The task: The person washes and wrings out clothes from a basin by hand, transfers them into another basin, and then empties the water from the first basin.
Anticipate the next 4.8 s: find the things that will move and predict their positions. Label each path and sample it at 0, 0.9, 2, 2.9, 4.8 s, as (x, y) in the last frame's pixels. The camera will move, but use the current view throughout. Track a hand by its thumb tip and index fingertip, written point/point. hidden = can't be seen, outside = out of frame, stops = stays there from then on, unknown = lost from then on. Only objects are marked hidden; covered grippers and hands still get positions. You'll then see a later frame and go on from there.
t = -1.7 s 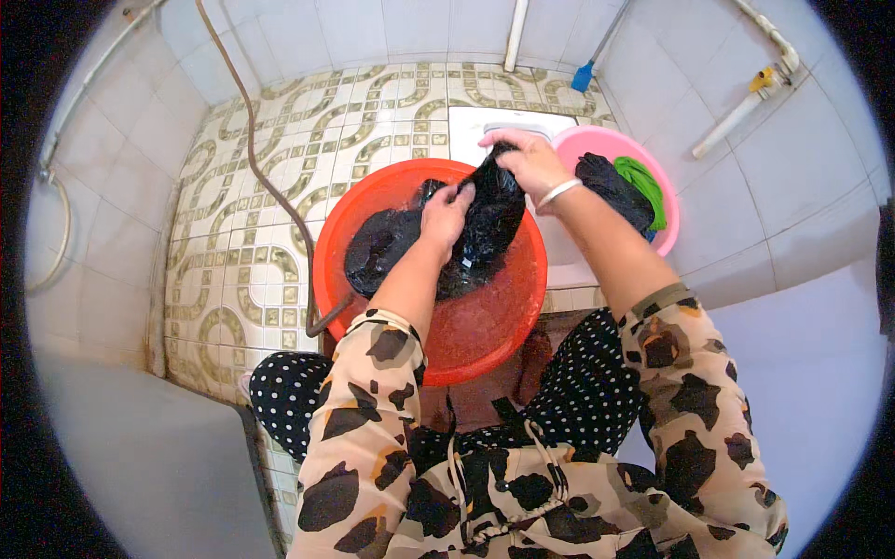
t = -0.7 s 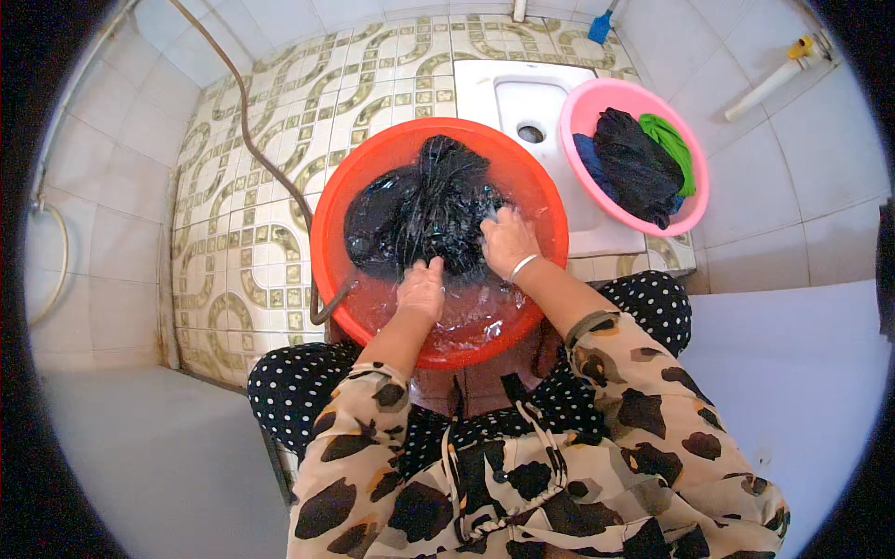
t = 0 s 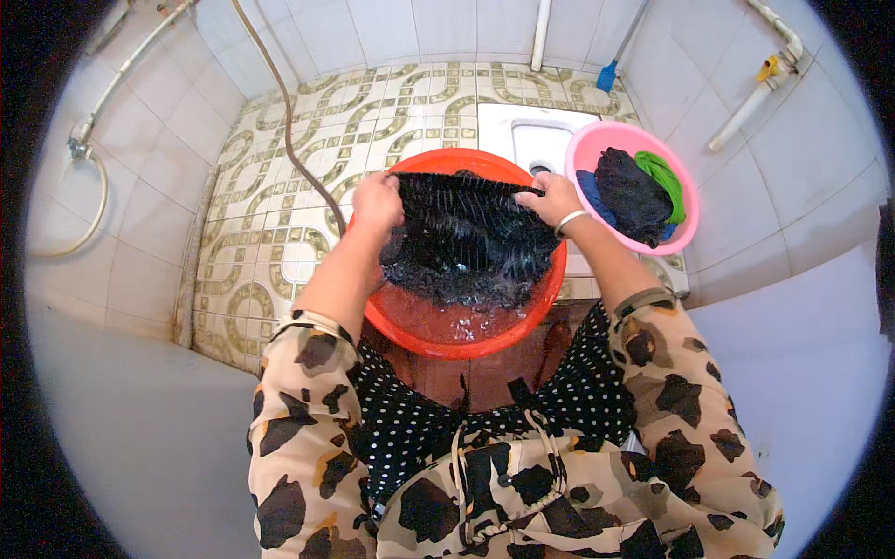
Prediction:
black pinstriped trousers: (464, 231) (469, 236) (475, 238) (475, 249) hidden
left hand: (398, 181)/(398, 188) (411, 238)/(402, 221) (379, 253)/(399, 235) (433, 252)/(435, 241) (422, 265)/(413, 230)
right hand: (521, 203)/(535, 192) (526, 204)/(524, 194) (564, 181)/(570, 184) (553, 228)/(535, 225) unknown

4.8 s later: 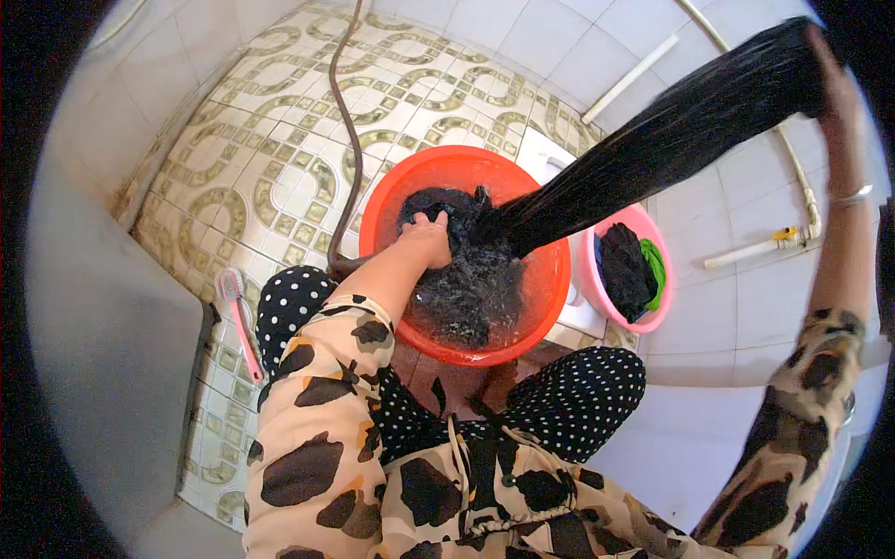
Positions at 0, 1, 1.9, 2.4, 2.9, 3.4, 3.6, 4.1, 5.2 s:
black pinstriped trousers: hidden (481, 264) (667, 125) (494, 246) (503, 247) (679, 143) (711, 107) (630, 138) (594, 208)
left hand: (449, 253)/(451, 215) (458, 274)/(452, 237) (445, 261)/(434, 241) (448, 263)/(435, 232) (484, 270)/(467, 239) (542, 238)/(516, 156) (619, 207)/(594, 145) (637, 105)/(624, 95) (509, 206)/(503, 218)

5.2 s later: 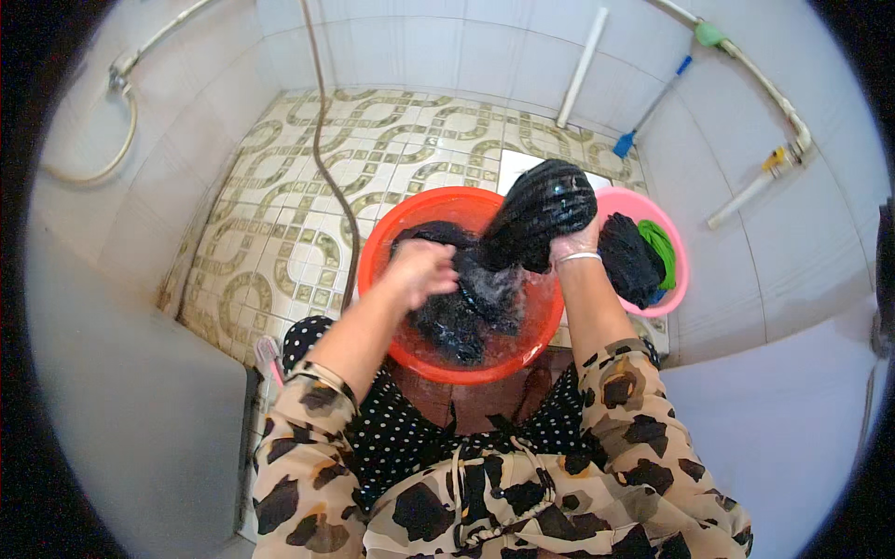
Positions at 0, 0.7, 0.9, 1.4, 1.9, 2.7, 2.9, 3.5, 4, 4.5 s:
black pinstriped trousers: (540, 212) (493, 281) (499, 296) (512, 320) (532, 294) (526, 275) (554, 313) (520, 337) (510, 350) (533, 294)
left hand: (456, 237)/(457, 249) (465, 243)/(488, 243) (473, 269)/(500, 269) (521, 326)/(508, 307) (501, 312)/(497, 285) (497, 257)/(497, 238) (528, 299)/(529, 288) (551, 369)/(543, 367) (542, 385)/(538, 381) (487, 275)/(504, 285)
right hand: (583, 184)/(565, 173) (508, 278)/(524, 232) (549, 260)/(514, 245) (495, 270)/(497, 261) (508, 277)/(514, 260) (544, 241)/(527, 245) (518, 263)/(504, 261) (473, 324)/(477, 314) (473, 338)/(475, 329) (574, 263)/(568, 259)

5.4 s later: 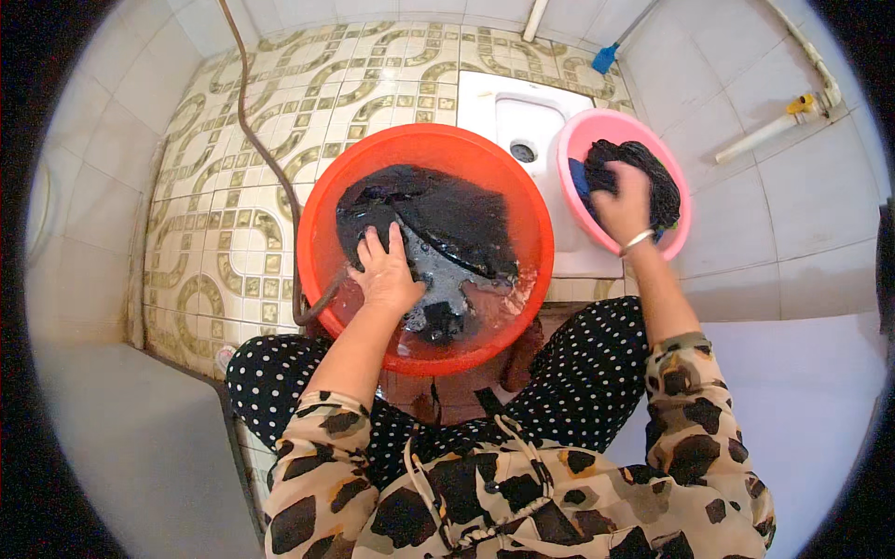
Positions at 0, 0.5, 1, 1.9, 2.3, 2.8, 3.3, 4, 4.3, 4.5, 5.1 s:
plain black garment: (431, 231) (421, 229) (444, 233) (441, 225) (457, 221) (531, 158) (562, 75) (435, 234) (445, 215) (439, 231) (425, 223)
left hand: (419, 288)/(390, 227) (391, 260)/(377, 236) (382, 273)/(363, 250) (374, 275)/(369, 269) (386, 271)/(385, 269) (394, 264)/(396, 261) (399, 252)/(404, 249) (391, 279)/(389, 278) (391, 278)/(384, 269) (384, 267)/(382, 266) (344, 213)/(362, 211)
right hand: (605, 189)/(611, 167) (459, 277)/(458, 254) (487, 145)/(475, 147) (502, 230)/(503, 211) (506, 213)/(509, 207) outside unknown

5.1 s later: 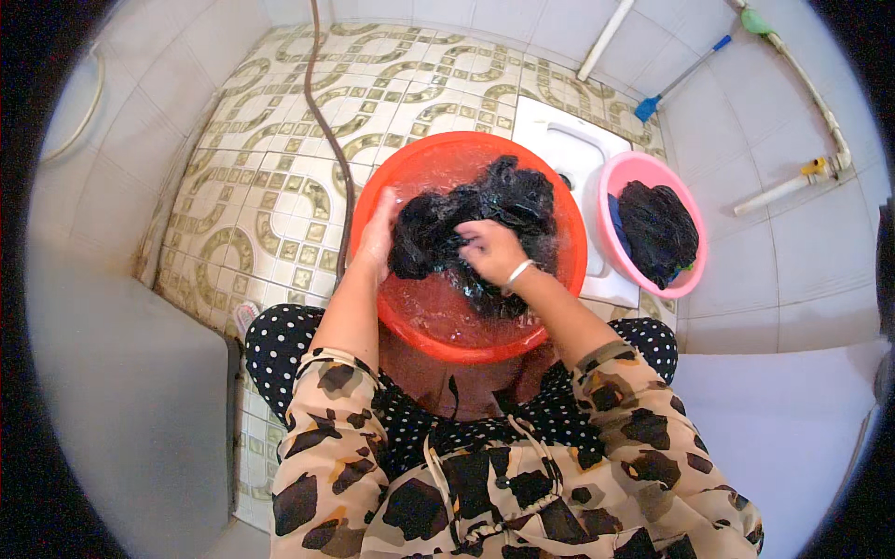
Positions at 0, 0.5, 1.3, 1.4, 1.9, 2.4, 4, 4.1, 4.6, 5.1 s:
plain black garment: (473, 224) (509, 237) (492, 240) (493, 238) (490, 242) (487, 240) (512, 89) (501, 95) (533, 87) (532, 133)
left hand: (404, 197)/(416, 201) (429, 282)/(426, 234) (428, 250)/(412, 220) (441, 252)/(424, 228) (435, 266)/(429, 248) (398, 228)/(394, 223) outside outside outside (437, 69)/(421, 19)
right hand: (464, 253)/(461, 224) (456, 222)/(495, 215) (544, 235)/(548, 218) (523, 237)/(521, 218) (525, 241)/(519, 222) (554, 234)/(559, 215) unknown

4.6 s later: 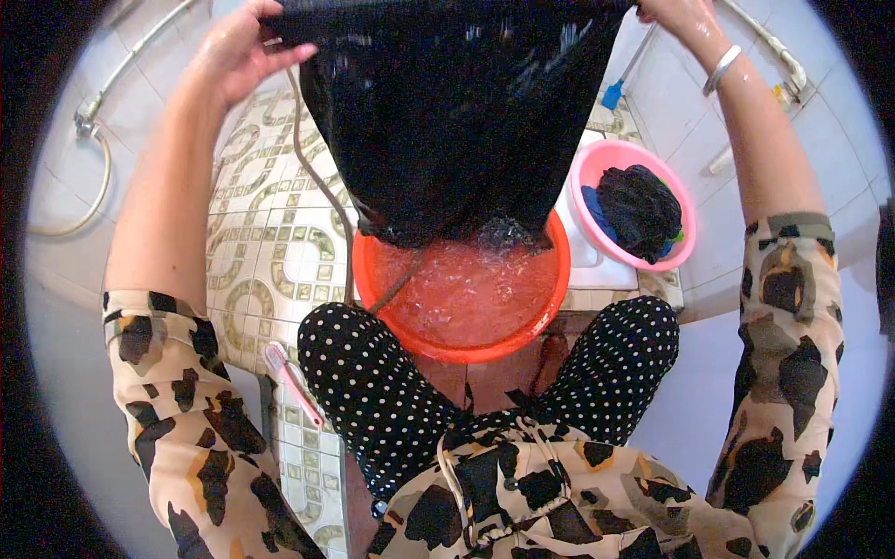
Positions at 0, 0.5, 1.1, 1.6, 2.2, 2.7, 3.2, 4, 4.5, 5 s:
plain black garment: (454, 119) (469, 154) (466, 215) (468, 233) (491, 73) (472, 128) (460, 205) (487, 90) (472, 120) (420, 201)
left hand: (281, 4)/(298, 7) (383, 125)/(361, 87) (439, 275)/(464, 242) (432, 268)/(442, 262) outside (488, 37)/(459, 4) (449, 155)/(444, 133) outside (384, 136)/(451, 178) (384, 189)/(422, 174)
right hand: outside (581, 55)/(582, 33) (496, 288)/(490, 231) (517, 309)/(514, 283) outside outside (495, 175)/(498, 138) (507, 134)/(515, 123) (495, 92)/(484, 84) (413, 196)/(399, 183)

